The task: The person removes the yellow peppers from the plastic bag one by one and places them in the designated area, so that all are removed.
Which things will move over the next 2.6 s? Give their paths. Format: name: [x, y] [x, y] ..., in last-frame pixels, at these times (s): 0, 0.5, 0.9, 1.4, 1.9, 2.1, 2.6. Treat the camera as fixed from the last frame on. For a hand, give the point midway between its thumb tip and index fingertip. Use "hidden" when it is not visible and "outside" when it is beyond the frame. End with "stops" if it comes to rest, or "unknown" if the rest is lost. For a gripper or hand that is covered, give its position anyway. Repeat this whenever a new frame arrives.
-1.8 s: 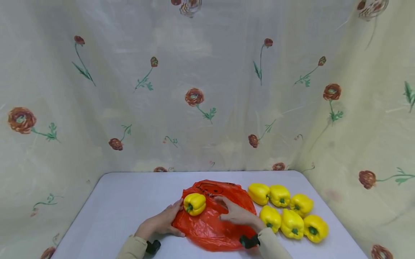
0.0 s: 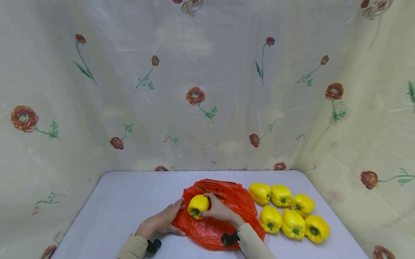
yellow bell pepper: [198, 207] [203, 213] [209, 217] [209, 215] [219, 207] [229, 205] hidden
right hand: [205, 200] [209, 205] [212, 208] [213, 207] [223, 200] [232, 198] unknown

